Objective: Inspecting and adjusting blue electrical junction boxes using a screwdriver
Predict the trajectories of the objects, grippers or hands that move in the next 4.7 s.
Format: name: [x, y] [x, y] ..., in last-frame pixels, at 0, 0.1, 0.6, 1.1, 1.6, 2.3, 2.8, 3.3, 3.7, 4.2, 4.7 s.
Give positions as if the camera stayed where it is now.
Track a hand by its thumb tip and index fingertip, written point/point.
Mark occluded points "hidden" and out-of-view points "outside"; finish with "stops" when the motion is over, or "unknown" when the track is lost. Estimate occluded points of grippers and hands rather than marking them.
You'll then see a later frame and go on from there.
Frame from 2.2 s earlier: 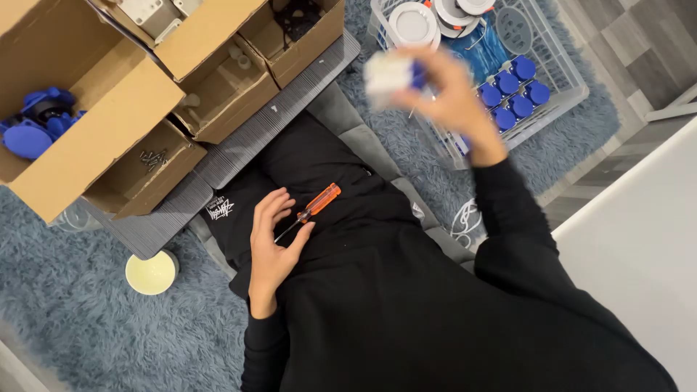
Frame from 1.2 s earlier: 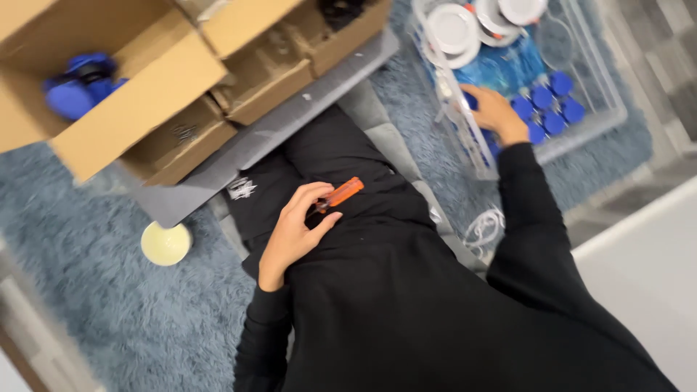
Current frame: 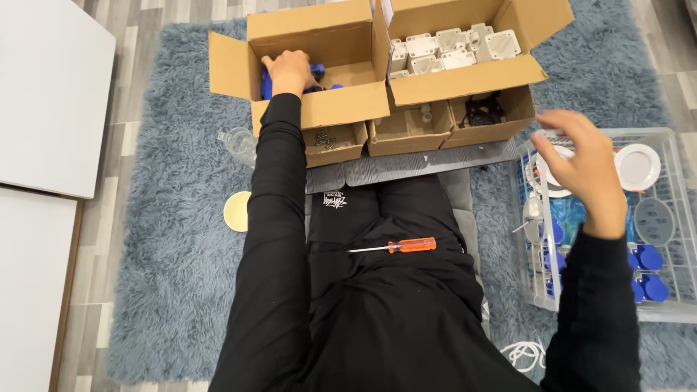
blue socket cover with black insert: hidden hidden [322, 56] [353, 172] [372, 194] [375, 182] [369, 178] stops
black rubber gasket: hidden hidden hidden hidden hidden [466, 115] [472, 122] [399, 182] [381, 210] [372, 176] [372, 175]
left hand: [313, 84]/[302, 74] [304, 76]/[302, 58] [330, 79]/[317, 58] [356, 175]/[361, 150] [386, 209]/[379, 177] [385, 195]/[375, 167] [377, 190]/[368, 163] [380, 199]/[368, 171] [372, 215]/[374, 212] [363, 185]/[366, 185] [364, 185]/[367, 184]
right hand: [536, 138]/[541, 116] [512, 118]/[516, 100] [466, 106]/[468, 104] [459, 119]/[477, 104] [466, 120]/[477, 103] [478, 111]/[472, 108] [485, 130]/[482, 120] [416, 182]/[412, 177] [391, 210]/[390, 208] [387, 181]/[385, 180] [386, 178]/[384, 177]

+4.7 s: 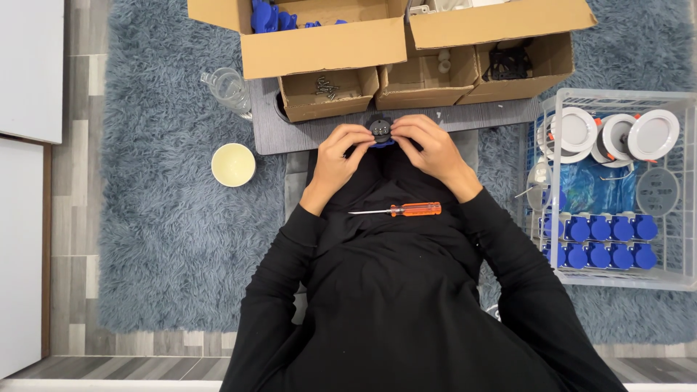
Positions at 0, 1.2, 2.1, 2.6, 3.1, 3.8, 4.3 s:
blue socket cover with black insert: [380, 132] [381, 133] [378, 133] [377, 130] [365, 142] [353, 151] [376, 171]
black rubber gasket: [380, 128] [381, 129] [378, 133] [377, 130] [365, 142] [353, 150] hidden
white junction box base: outside outside outside outside outside [478, 88] [394, 184]
left hand: [370, 139]/[374, 139] [373, 141]/[373, 143] [382, 149]/[364, 119] [382, 146]/[365, 113] [371, 154]/[352, 124] [362, 162]/[352, 122] [393, 193]/[375, 147]
right hand: [395, 132]/[394, 132] [394, 138]/[393, 137] [393, 143]/[392, 140] [413, 113]/[410, 114] outside [490, 87]/[495, 70] [388, 200]/[391, 158]

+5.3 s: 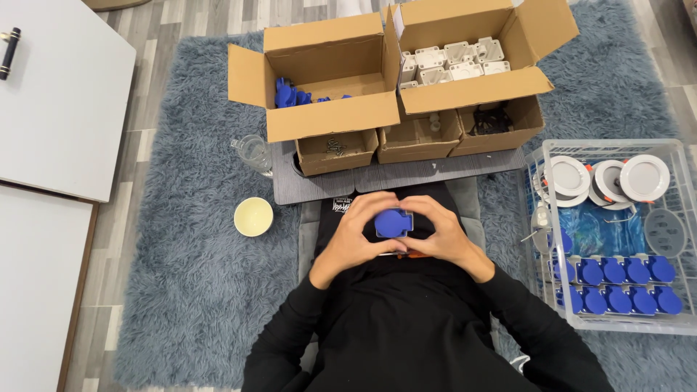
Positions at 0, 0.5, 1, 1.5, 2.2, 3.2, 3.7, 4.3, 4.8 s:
blue socket cover with black insert: [392, 223] [365, 219] [362, 223] [360, 221] [357, 220] [363, 225] [377, 233] [384, 232] [377, 215]
white junction box base: [401, 223] [381, 213] [379, 216] [378, 215] [377, 218] [376, 218] [377, 217] [385, 218] [386, 206]
small translucent cable plug: hidden hidden hidden hidden [418, 140] [387, 220] [396, 216] [404, 219] [400, 212]
left hand: [406, 249]/[398, 201] [377, 214]/[375, 194] [367, 213]/[370, 204] [364, 209]/[368, 204] [360, 206]/[369, 203] [374, 216]/[373, 206] [397, 234]/[379, 211] [408, 233]/[389, 209] [391, 208]/[385, 196]
right hand: [397, 235]/[402, 204] [397, 192]/[393, 161] [389, 134]/[405, 136] [388, 152]/[405, 135] [422, 142]/[414, 135] [393, 227]/[389, 222] [397, 220]/[395, 214] [407, 217]/[400, 215] [405, 221]/[406, 220]

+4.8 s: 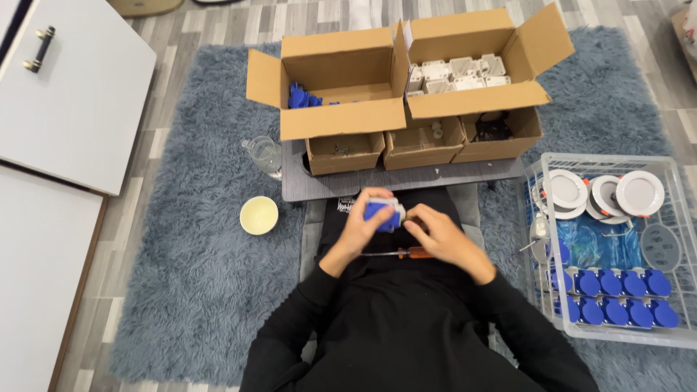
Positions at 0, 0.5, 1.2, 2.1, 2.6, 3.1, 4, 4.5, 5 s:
orange-handled screwdriver: [403, 254] [403, 255] [423, 145] [403, 137] [422, 139] [429, 141] [447, 149] [453, 136] [431, 116]
blue socket cover with black insert: [381, 216] [379, 183] [380, 177] [381, 175] [381, 175] [381, 175] [381, 175] [383, 175] [385, 179]
white junction box base: [390, 207] [375, 191] [376, 187] [379, 185] [379, 185] [379, 185] [379, 185] [382, 187] [383, 190]
small metal screw: hidden hidden hidden hidden [349, 142] [351, 149] [369, 170] [396, 174] [394, 166]
left hand: [395, 210]/[389, 199] [396, 200]/[380, 168] [397, 197]/[378, 166] [376, 194]/[353, 166] [355, 154]/[348, 137] [355, 151]/[355, 143] [371, 175]/[370, 169] [397, 195]/[385, 167] [393, 191]/[384, 175]
right hand: [408, 224]/[409, 223] [420, 265]/[415, 251] [450, 147]/[465, 132] [425, 140]/[433, 129] [462, 137]/[469, 128] [474, 138]/[480, 128] [469, 153]/[499, 130] [470, 133]/[499, 95] [445, 107]/[461, 66]

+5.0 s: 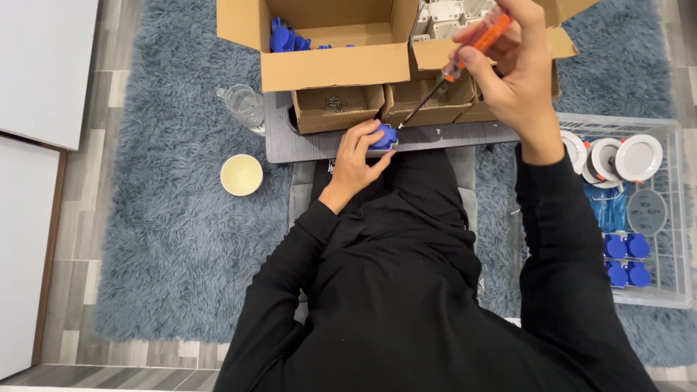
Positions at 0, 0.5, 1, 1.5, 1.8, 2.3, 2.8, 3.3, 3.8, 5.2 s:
orange-handled screwdriver: [453, 69] [433, 75] [421, 76] [410, 79] [410, 79] [410, 79] [413, 83] [411, 79] [406, 79] [403, 81]
right hand: [465, 54]/outside [437, 61]/[457, 9] [421, 66]/[434, 10] [403, 79]/[409, 17] [397, 75]/[404, 14] [392, 72]/[405, 18] [421, 85]/[402, 21] [402, 74]/[395, 19] [383, 72]/[396, 21] [395, 82]/[391, 32]

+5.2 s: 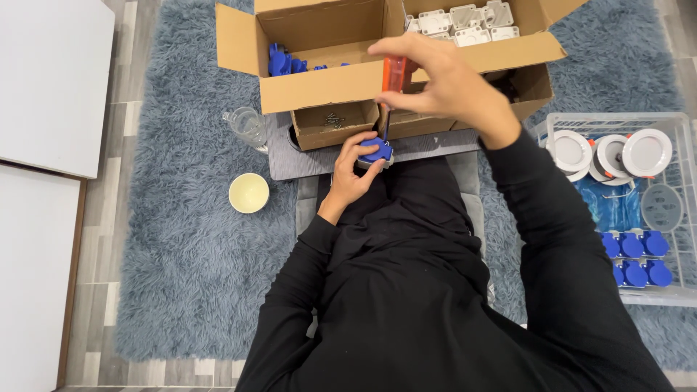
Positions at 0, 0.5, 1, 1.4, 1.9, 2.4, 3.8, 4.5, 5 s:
orange-handled screwdriver: [389, 96] [386, 100] [395, 101] [397, 98] [397, 99] [395, 101] [382, 102] [427, 148] [438, 164]
small metal screw: hidden hidden hidden hidden hidden hidden hidden [336, 152] [348, 164]
left hand: [383, 162]/[377, 151] [382, 162]/[378, 150] [383, 163]/[378, 150] [382, 162]/[377, 150] [385, 165]/[378, 149] [386, 167]/[377, 150] [384, 169]/[377, 148] [341, 156]/[336, 139] [343, 167]/[340, 161]
right hand: [382, 97]/[373, 52] [396, 101]/[370, 52] [381, 88]/[378, 53] [388, 97]/[383, 46] [405, 103]/[385, 58] [388, 96]/[384, 49] [389, 106]/[411, 89] [458, 142]/[481, 132] [471, 159]/[488, 152]

